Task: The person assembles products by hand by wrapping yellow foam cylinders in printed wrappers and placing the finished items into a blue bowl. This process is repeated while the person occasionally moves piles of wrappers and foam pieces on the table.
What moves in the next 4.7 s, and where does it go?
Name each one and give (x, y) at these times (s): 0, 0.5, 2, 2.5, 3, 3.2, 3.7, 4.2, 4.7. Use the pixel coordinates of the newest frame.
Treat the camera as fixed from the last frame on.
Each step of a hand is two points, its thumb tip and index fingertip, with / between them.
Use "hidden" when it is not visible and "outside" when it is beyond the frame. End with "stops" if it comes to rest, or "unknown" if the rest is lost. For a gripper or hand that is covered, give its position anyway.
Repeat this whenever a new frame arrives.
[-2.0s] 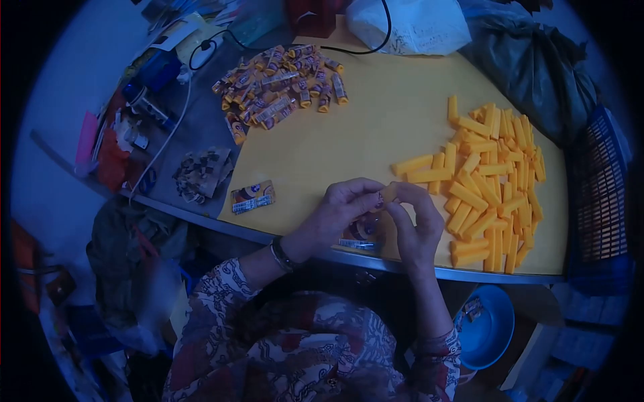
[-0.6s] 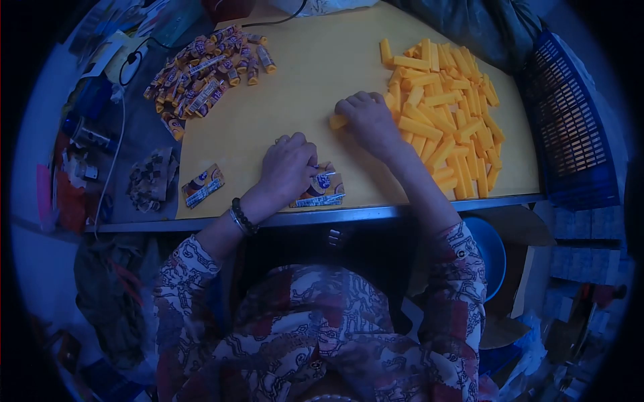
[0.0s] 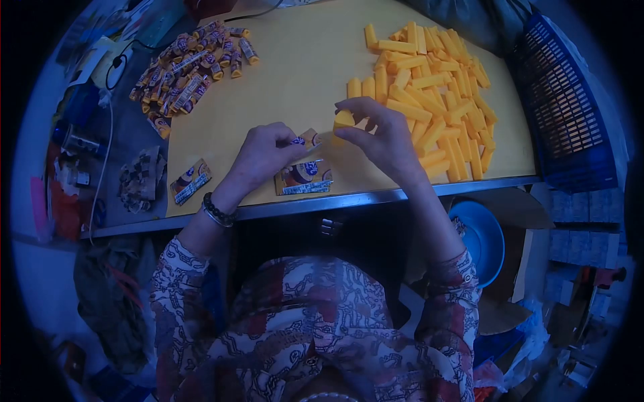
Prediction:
yellow foam stick: (343, 125) (360, 132) (339, 153) (337, 149) (316, 135) (314, 128) (301, 103) hidden hidden
printed wrapper sleeve: (302, 143) (307, 140) (328, 158) (330, 151) (312, 136) (310, 130) (297, 104) hidden hidden
left hand: (303, 150)/(295, 151) (310, 150)/(301, 146) (338, 161)/(343, 142) (335, 153)/(339, 138) (319, 137)/(325, 129) (314, 130)/(320, 122) (301, 105)/(304, 97) (284, 101)/(278, 79) (311, 173)/(303, 165)
right hand: (340, 133)/(339, 106) (366, 142)/(386, 128) (349, 162)/(358, 144) (354, 158)/(360, 139) (333, 141)/(334, 130) (330, 133)/(330, 124) (319, 118)/(320, 100) (357, 92)/(364, 78) (347, 101)/(351, 86)

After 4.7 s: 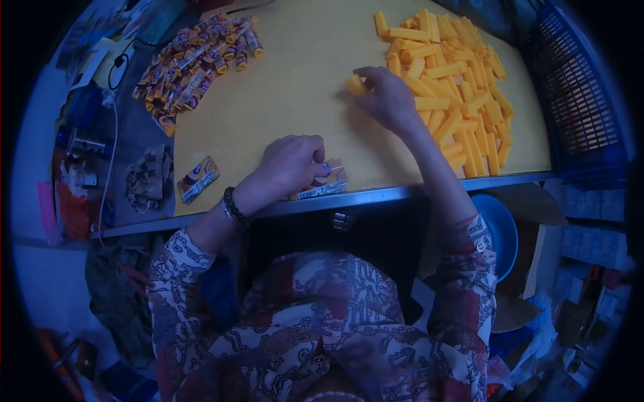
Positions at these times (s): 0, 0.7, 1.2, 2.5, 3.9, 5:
yellow foam stick: (357, 86) (366, 117) (376, 118) (347, 140) hidden hidden
printed wrapper sleeve: (322, 176) (324, 162) (319, 142) (337, 144) hidden hidden
yellow foam stick: (381, 86) (381, 86) (381, 86) (381, 86) (381, 86) (366, 104)
printed wrapper sleeve: hidden hidden hidden hidden (314, 177) (313, 154)
left hand: (322, 169)/(313, 161) (324, 156)/(322, 149) (319, 141)/(312, 140) (346, 148)/(352, 134) (272, 58)/(266, 39) (317, 151)/(322, 146)
right hand: (358, 92)/(362, 76) (366, 127)/(363, 101) (394, 123)/(398, 103) (356, 149)/(363, 131) (360, 145)/(360, 134) (368, 119)/(368, 96)

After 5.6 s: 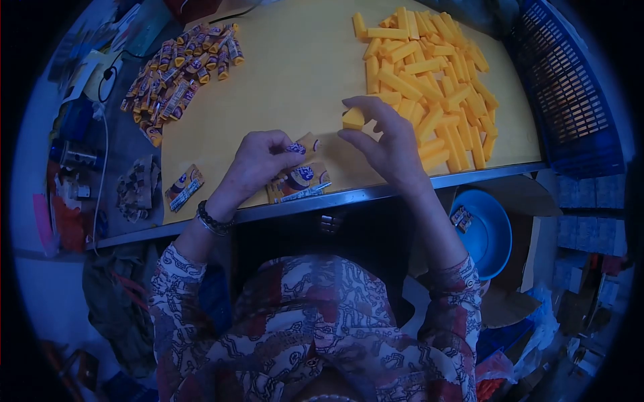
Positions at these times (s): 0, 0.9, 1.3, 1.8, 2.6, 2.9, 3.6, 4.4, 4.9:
yellow foam stick: (353, 119) (341, 148) (327, 147) (323, 143) hidden hidden hidden hidden hidden
printed wrapper sleeve: (301, 147) (310, 157) (314, 151) (313, 149) hidden hidden hidden hidden hidden
yellow foam stick: (373, 100) (373, 100) (373, 100) (373, 100) (373, 100) (365, 102) (345, 115) (344, 133) (348, 140)
printed wrapper sleeve: hidden hidden hidden hidden (295, 181) (307, 177) (297, 160) (296, 147) (297, 146)
left hand: (301, 158)/(295, 160) (323, 161)/(326, 145) (323, 155)/(328, 141) (322, 154)/(327, 142) (253, 81)/(250, 65) (304, 178)/(301, 159) (298, 158)/(296, 155) (301, 159)/(292, 158) (305, 159)/(296, 155)
right hand: (347, 133)/(350, 106) (339, 157)/(345, 137) (335, 158)/(342, 137) (335, 151)/(337, 138) (348, 138)/(345, 130) (373, 105)/(369, 92) (345, 130)/(336, 99) (359, 139)/(360, 114) (366, 155)/(372, 133)

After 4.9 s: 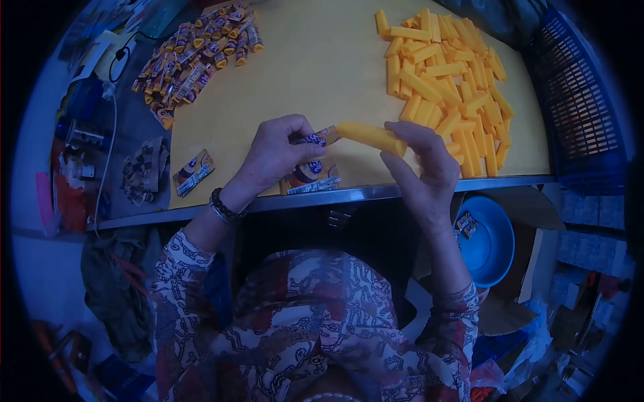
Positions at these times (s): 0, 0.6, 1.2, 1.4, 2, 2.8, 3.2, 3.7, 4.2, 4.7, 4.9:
yellow foam stick: (370, 137) (359, 147) (351, 146) (348, 140) (228, 43) hidden hidden hidden hidden hidden hidden
printed wrapper sleeve: (317, 138) (331, 152) (343, 148) (339, 141) (223, 43) hidden hidden hidden hidden hidden hidden
yellow foam stick: hidden hidden hidden hidden hidden (412, 85) (391, 92) (364, 136) (357, 140) (359, 145) (356, 148)
printed wrapper sleeve: hidden hidden hidden hidden (306, 177) (319, 171) (317, 170) (310, 145) (311, 140) (317, 141) (319, 141)
left hand: (323, 152)/(314, 147) (343, 160)/(348, 145) (353, 155)/(358, 140) (344, 147)/(351, 135) (241, 41)/(234, 30) (319, 174)/(311, 163) (317, 157)/(314, 156) (315, 142)/(309, 146) (317, 151)/(309, 142) (324, 150)/(314, 140) (327, 149)/(317, 140)
right hand: (387, 153)/(396, 132) (369, 154)/(377, 132) (361, 157)/(367, 142) (368, 150)/(375, 135) (371, 155)/(368, 143) (414, 91)/(421, 83) (389, 106)/(394, 82) (354, 152)/(364, 132) (353, 152)/(364, 130) (357, 158)/(367, 138) (356, 162)/(365, 142)

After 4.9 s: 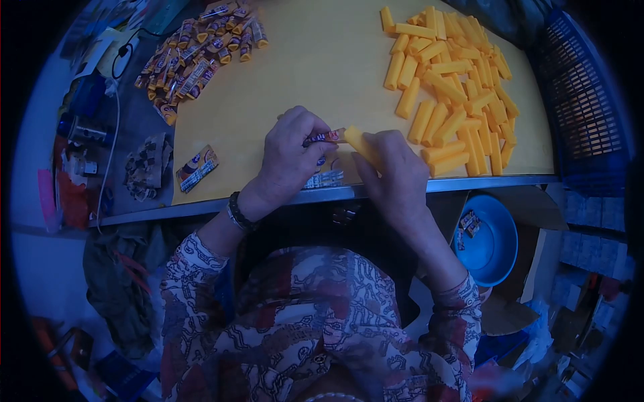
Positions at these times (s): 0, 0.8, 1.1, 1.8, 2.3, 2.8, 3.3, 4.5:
yellow foam stick: (362, 145) (371, 143) (366, 143) (358, 140) (352, 142) (309, 107) hidden hidden
printed wrapper sleeve: (325, 137) (342, 145) (345, 149) (349, 146) (346, 145) (299, 107) hidden hidden
yellow foam stick: (393, 70) (393, 70) (393, 70) (393, 70) (393, 70) (393, 70) (393, 70) (366, 85)
printed wrapper sleeve: hidden hidden hidden hidden hidden (311, 171) (311, 171) (319, 155)
left hand: (332, 145)/(323, 136) (351, 154)/(357, 135) (344, 152)/(353, 130) (344, 148)/(348, 133) (347, 148)/(352, 138) (308, 107)/(313, 103) (293, 99)/(289, 75) (321, 159)/(313, 144)
right hand: (361, 158)/(372, 138) (378, 155)/(387, 131) (370, 155)/(381, 129) (365, 153)/(374, 129) (365, 151)/(369, 139) (347, 140)/(348, 116) (351, 151)/(349, 140) (373, 99)/(373, 78)

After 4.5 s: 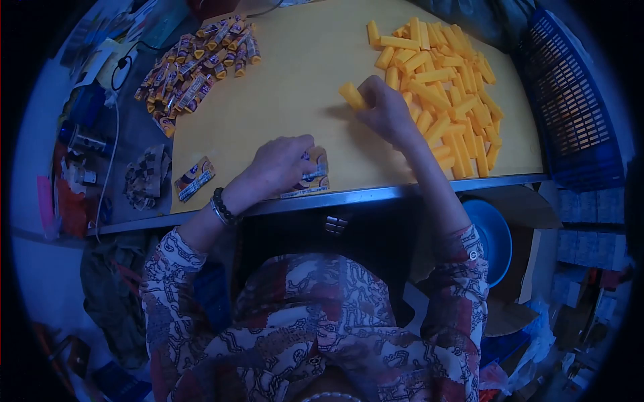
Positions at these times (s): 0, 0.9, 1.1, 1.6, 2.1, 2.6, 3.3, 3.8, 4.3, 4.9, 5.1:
yellow foam stick: (353, 97) (358, 112) (355, 113) (354, 118) (350, 130) (356, 142) (341, 142) (338, 144) (320, 138) hidden hidden
printed wrapper sleeve: (310, 164) (302, 147) (302, 142) (298, 131) (304, 134) (311, 139) (326, 149) (329, 149) (309, 140) hidden hidden
left hand: (312, 168)/(304, 155) (303, 137)/(302, 137) (296, 138)/(291, 137) (303, 142)/(295, 141) (309, 147)/(295, 142) (316, 151)/(305, 141) (334, 156)/(337, 137) (334, 154)/(339, 139) (317, 144)/(322, 132) (241, 59)/(233, 34) (300, 150)/(294, 130)
right hand: (359, 110)/(359, 90) (358, 116)/(355, 93) (360, 121)/(358, 99) (366, 127)/(382, 112) (357, 147)/(376, 134) (364, 156)/(380, 142) (345, 156)/(355, 134) (345, 154)/(352, 138) (330, 141)/(331, 127) (336, 150)/(335, 140) (379, 115)/(383, 107)

